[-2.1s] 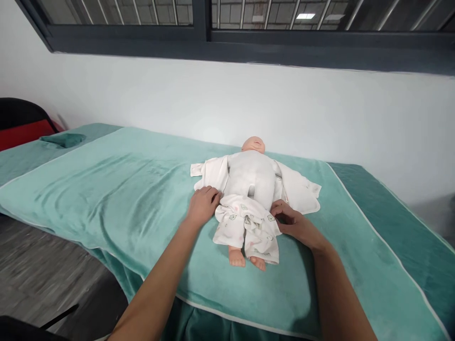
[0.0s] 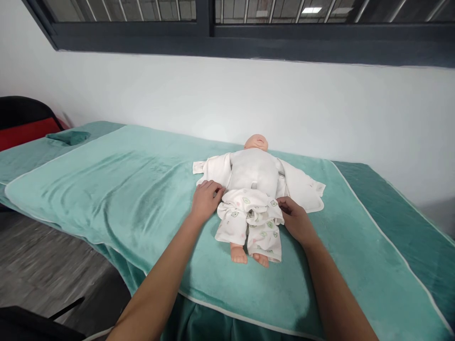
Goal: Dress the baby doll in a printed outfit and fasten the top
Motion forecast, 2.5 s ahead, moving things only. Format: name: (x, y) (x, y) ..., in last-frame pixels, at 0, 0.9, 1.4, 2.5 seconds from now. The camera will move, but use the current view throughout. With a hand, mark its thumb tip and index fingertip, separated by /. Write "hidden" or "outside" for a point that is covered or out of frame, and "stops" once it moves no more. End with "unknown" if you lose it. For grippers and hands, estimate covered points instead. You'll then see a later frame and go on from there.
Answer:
white printed baby pants: (250, 221) (251, 223) (250, 211) (252, 211)
left hand: (224, 188)/(223, 192) (230, 202)/(227, 202) (231, 171)/(227, 173) (241, 174)/(239, 176)
right hand: (272, 208)/(273, 205) (278, 201)/(276, 198) (276, 181)/(278, 183) (275, 184)/(276, 185)

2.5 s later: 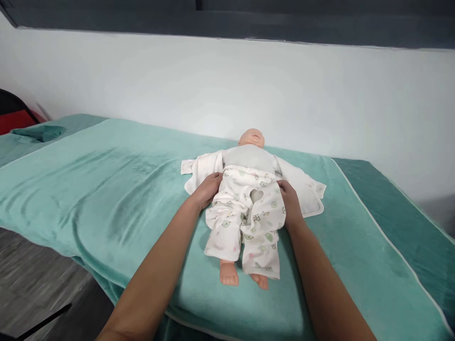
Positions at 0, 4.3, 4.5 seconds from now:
right hand: (271, 186)/(272, 187) (264, 183)/(259, 175) (264, 182)/(260, 174)

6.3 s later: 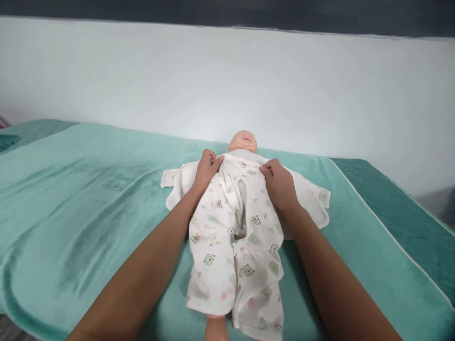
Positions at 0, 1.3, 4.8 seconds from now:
white printed baby pants: (236, 237) (242, 226) (236, 238)
left hand: (222, 157)/(215, 160) (226, 155)/(228, 154) unknown
right hand: (264, 166)/(265, 172) (252, 152)/(258, 158) (261, 187)/(258, 186)

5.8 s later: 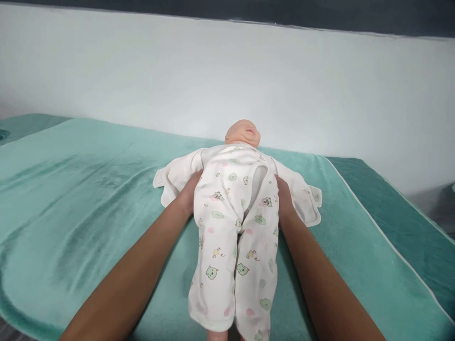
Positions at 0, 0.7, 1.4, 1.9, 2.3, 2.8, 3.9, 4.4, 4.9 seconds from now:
white printed baby pants: (236, 237) (231, 231) (229, 234) (229, 237) (225, 252) (231, 231) (231, 248) (233, 251) (234, 231)
left hand: (215, 171)/(220, 175) (205, 162)/(208, 168) (195, 212)/(201, 201) (192, 305)/(198, 301) outside outside/(242, 330) outside (223, 175)/(222, 166) (233, 156)/(225, 159)
right hand: (263, 178)/(263, 183) (273, 172)/(270, 169) (268, 249)/(270, 220) (223, 330)/(212, 317) outside (255, 319)/(250, 307) outside (265, 175)/(264, 173) (245, 158)/(252, 162)

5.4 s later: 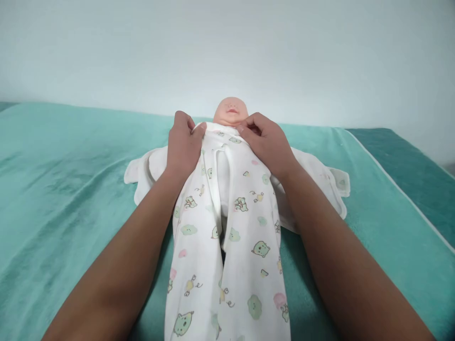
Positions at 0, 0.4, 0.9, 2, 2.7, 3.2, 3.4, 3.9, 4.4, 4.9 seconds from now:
white printed baby pants: (226, 237) (226, 245) (224, 285) (216, 284) outside stops
white printed baby top: (234, 185) (234, 185) (234, 185) (234, 185) (234, 185) (234, 184) (225, 200) (220, 201) (220, 201) (224, 189)
left hand: (206, 126)/(197, 129) (208, 133)/(219, 136) (197, 183)/(202, 156) (200, 205)/(206, 188) (169, 257)/(195, 241) (174, 262)/(195, 257) (173, 261)/(193, 256) (168, 260)/(188, 257) (127, 239)/(135, 215) (136, 204)/(136, 206)
right hand: (242, 125)/(243, 134) (242, 128)/(238, 133) (263, 199)/(253, 176) (252, 227)/(246, 224) (317, 246)/(311, 229) (327, 195)/(330, 203) (281, 234)/(281, 227) (286, 277)/(276, 270) (289, 240)/(283, 211) (229, 145)/(232, 126)

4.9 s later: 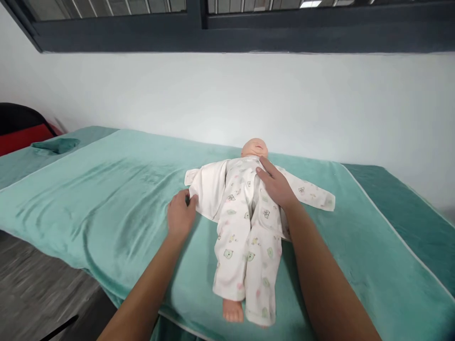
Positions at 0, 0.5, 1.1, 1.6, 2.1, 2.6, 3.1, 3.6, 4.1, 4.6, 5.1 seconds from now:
left hand: (195, 194)/(193, 196) (264, 215)/(273, 216) (243, 159)/(245, 164) (256, 154)/(256, 156) (257, 152)/(256, 153) (257, 153)/(256, 153) (257, 155)/(255, 151) (256, 155)/(256, 153) (256, 157)/(256, 158) (254, 153)/(253, 158) (253, 155)/(257, 154)
right hand: (256, 165)/(256, 155) (265, 157)/(259, 157) (256, 162)/(264, 165) (263, 152)/(263, 157) (262, 151)/(260, 154) (256, 155)/(258, 155) (253, 160)/(253, 153) (262, 158)/(260, 159) (260, 158)/(259, 161) (260, 158)/(259, 161) (264, 160)/(260, 161)

